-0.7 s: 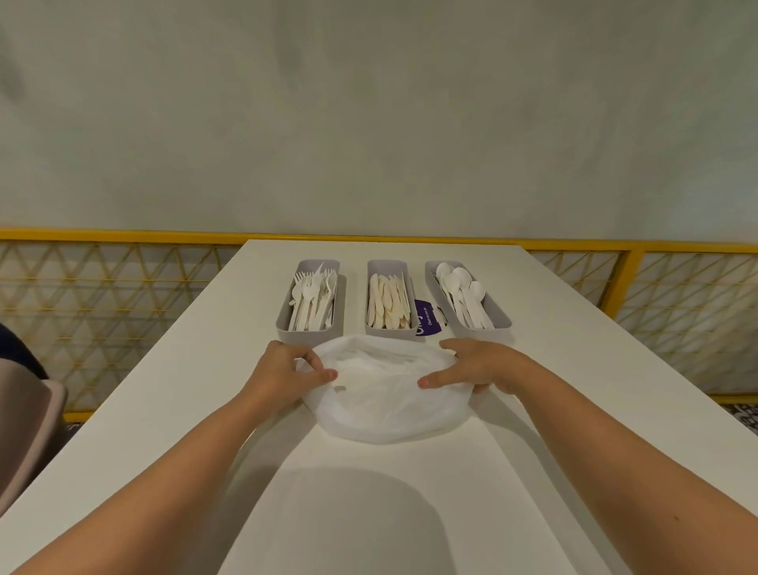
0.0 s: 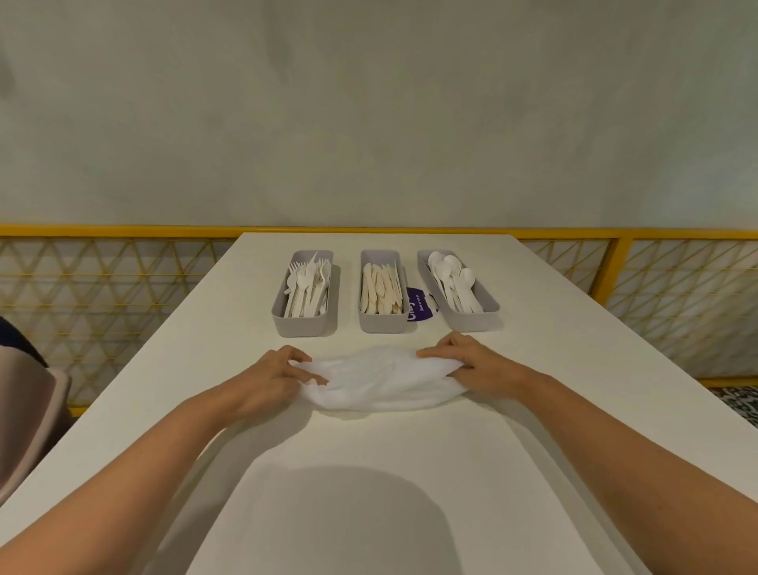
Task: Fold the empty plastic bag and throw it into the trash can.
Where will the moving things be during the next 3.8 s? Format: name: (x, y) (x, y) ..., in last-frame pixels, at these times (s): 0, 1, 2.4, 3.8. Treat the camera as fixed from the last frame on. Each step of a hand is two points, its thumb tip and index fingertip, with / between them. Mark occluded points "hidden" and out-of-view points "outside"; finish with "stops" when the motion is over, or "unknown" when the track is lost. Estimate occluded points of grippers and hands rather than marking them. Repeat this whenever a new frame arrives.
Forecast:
white plastic bag: (379, 381) (387, 378) (372, 350) outside
left hand: (304, 384)/(333, 386) (370, 347)/(389, 364) (337, 321)/(328, 313) outside
right hand: (452, 373)/(417, 353) (388, 354)/(384, 358) (375, 340)/(381, 337) outside

